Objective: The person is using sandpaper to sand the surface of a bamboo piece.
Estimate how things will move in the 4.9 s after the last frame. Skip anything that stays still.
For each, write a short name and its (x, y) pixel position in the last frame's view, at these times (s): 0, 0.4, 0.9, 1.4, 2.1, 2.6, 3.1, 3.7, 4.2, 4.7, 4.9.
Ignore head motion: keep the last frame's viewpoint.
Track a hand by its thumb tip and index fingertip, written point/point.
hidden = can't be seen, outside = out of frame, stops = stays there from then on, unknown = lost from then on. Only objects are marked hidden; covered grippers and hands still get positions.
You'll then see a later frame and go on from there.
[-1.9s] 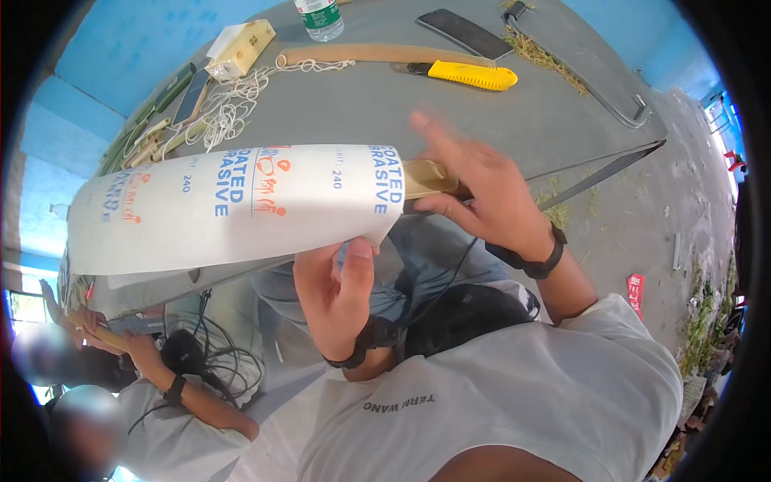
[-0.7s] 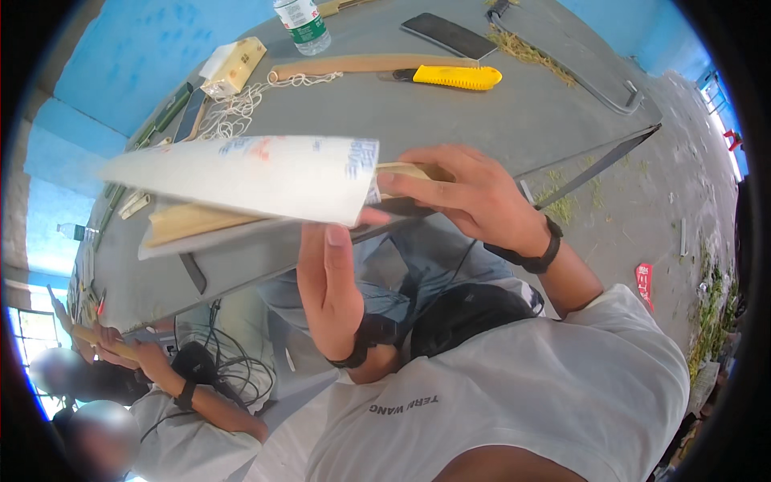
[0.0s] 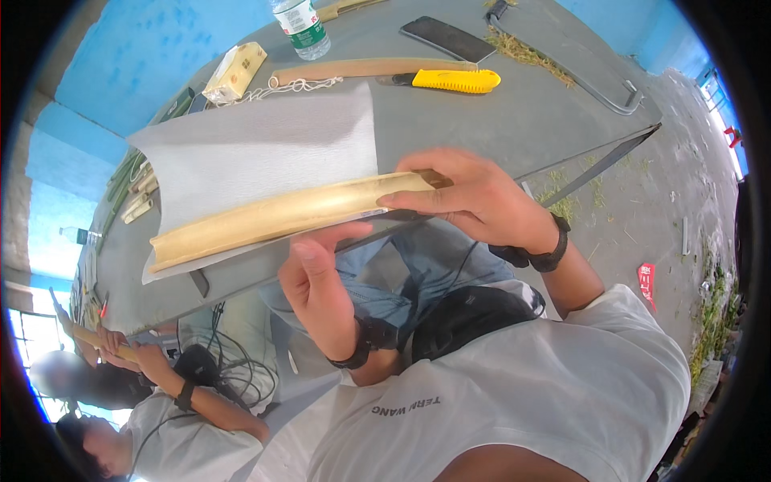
white sandpaper sheet: (259, 163) (205, 202) (210, 203) (219, 245) (263, 256) (265, 251) (227, 291) (239, 292) (241, 287) (227, 306) (237, 296)
split bamboo piece: (295, 213) (294, 220) (294, 223) (370, 202) (424, 192) (387, 200) (350, 208) (355, 202) (352, 198) (337, 215) (351, 202)
left hand: (290, 251)/(350, 234) (208, 318)/(190, 256) (237, 282)/(235, 238) (197, 300)/(194, 258) (273, 262)/(239, 245) (275, 258)/(237, 244) (212, 290)/(183, 261) (206, 294)/(189, 263) (209, 291)/(195, 255) (226, 294)/(179, 281) (230, 295)/(194, 262)
right hand: (433, 206)/(391, 205) (432, 205)/(389, 205) (428, 206)/(388, 205) (417, 215)/(396, 182) (407, 211)/(401, 164) (387, 203)/(381, 161) (362, 234)/(399, 185) (361, 239)/(378, 182) (348, 229)/(381, 185) (353, 237)/(389, 191) (354, 232)/(388, 186)

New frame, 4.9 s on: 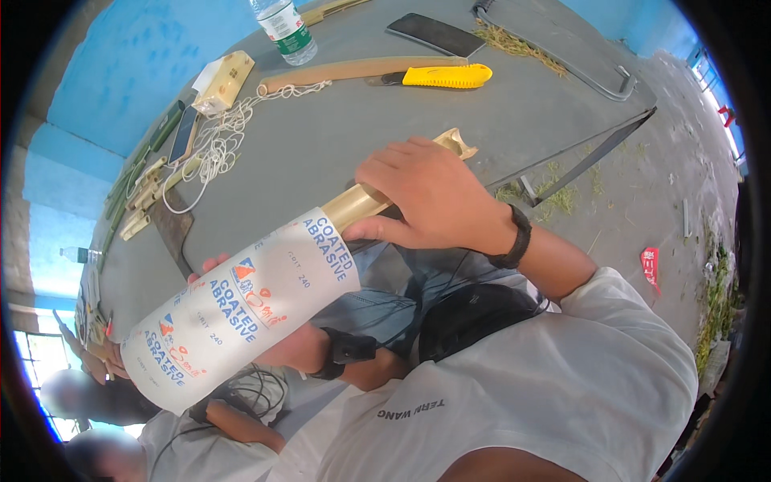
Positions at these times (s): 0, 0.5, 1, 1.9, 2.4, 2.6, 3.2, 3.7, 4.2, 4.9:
left hand: (232, 309)/(193, 278) (208, 326)/(200, 268) (220, 319)/(198, 271) (212, 324)/(197, 270) (202, 337)/(197, 266) (205, 336)/(195, 271) (207, 332)/(200, 265) (204, 332)/(196, 270) (205, 331)/(197, 270) (207, 329)/(202, 264)

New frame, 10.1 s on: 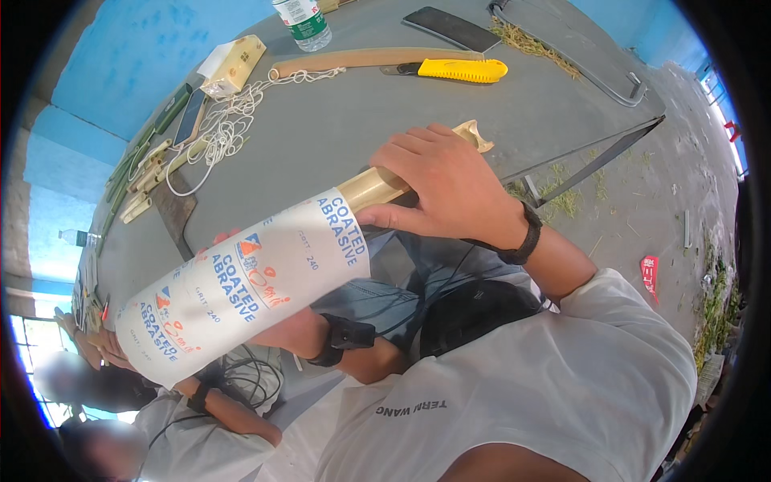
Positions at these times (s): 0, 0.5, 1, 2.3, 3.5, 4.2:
white sandpaper sheet: (241, 288) (222, 255) (208, 208) (238, 185) (206, 223) (248, 180)
split bamboo piece: (360, 190) (367, 188) (332, 211) (330, 199) (338, 202) (328, 193)
left hand: (214, 311)/(203, 252) (211, 293)/(200, 255) (203, 301)/(199, 267) (208, 311)/(199, 265) (188, 319)/(182, 277) (210, 297)/(211, 254)
right hand: (362, 223)/(399, 176) (361, 223)/(397, 174) (363, 225)/(396, 174) (367, 217)/(385, 157) (363, 219)/(387, 159) (369, 208)/(391, 149)

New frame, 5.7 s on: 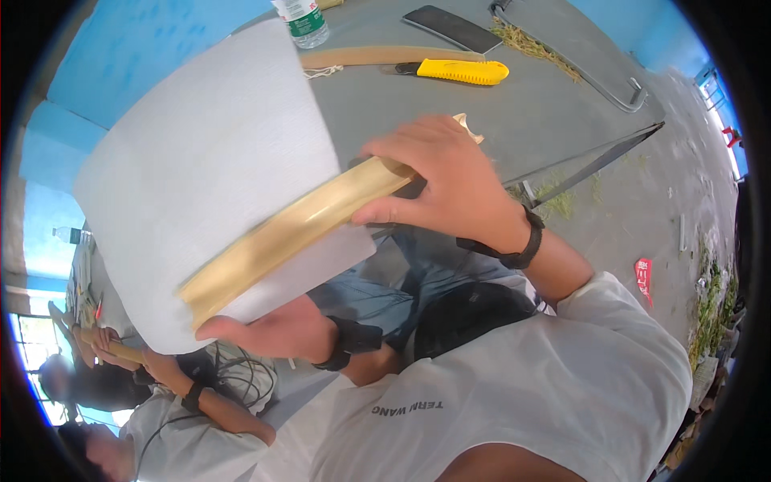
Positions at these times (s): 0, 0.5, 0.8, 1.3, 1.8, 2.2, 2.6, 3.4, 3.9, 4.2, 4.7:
white sandpaper sheet: (217, 193) (206, 203) (221, 178) (236, 180) (244, 180) (241, 185) (218, 190) (209, 202) (212, 195) (223, 181) (204, 192)
split bamboo piece: (319, 211) (319, 211) (312, 205) (314, 193) (311, 189) (306, 199) (299, 214) (287, 231) (289, 231) (283, 230) (289, 232)
left hand: (197, 335)/(188, 272) (184, 326)/(180, 262) (215, 331)/(200, 265) (202, 308)/(199, 251) (221, 280)/(223, 241) (218, 272)/(236, 239) (205, 284)/(203, 264) (190, 294)/(188, 271) (196, 293)/(193, 264) (208, 288)/(204, 258) (191, 297)/(183, 273)
right hand: (361, 226)/(378, 158) (358, 224)/(385, 162) (361, 220)/(383, 155) (362, 206)/(385, 146) (365, 196)/(385, 142) (369, 198)/(372, 153) (372, 203)/(372, 169) (370, 207)/(383, 182) (367, 208)/(381, 182) (367, 205)/(382, 182) (366, 212)/(385, 180)

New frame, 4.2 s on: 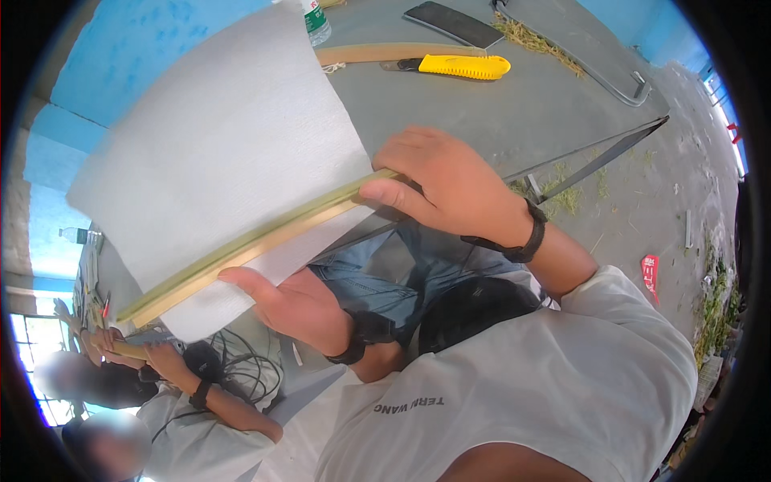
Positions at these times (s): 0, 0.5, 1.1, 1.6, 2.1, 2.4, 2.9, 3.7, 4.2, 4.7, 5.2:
white sandpaper sheet: (229, 178) (211, 189) (204, 211) (225, 208) (265, 257) (265, 275) (245, 279) (280, 270) (272, 277) stops
split bamboo piece: (289, 225) (295, 228) (294, 231) (291, 229) (332, 208) (356, 196) (394, 178) hidden hidden hidden hidden
left hand: (214, 284)/(210, 255) (198, 292)/(190, 269) (199, 314)/(182, 287) (207, 295)/(209, 261) (258, 272)/(209, 243) (212, 314)/(214, 228) (204, 324)/(200, 246) (206, 311)/(213, 218) (204, 300)/(218, 209) (202, 305)/(221, 209) (205, 301)/(224, 209)
right hand: (371, 200)/(387, 177) (371, 207)/(390, 175) (369, 211)/(393, 173) (368, 209)/(400, 173) (385, 192)/(392, 167) (393, 186)/(393, 168) (391, 196)/(395, 169) (394, 185)/(398, 167) (391, 192)/(395, 171) stops

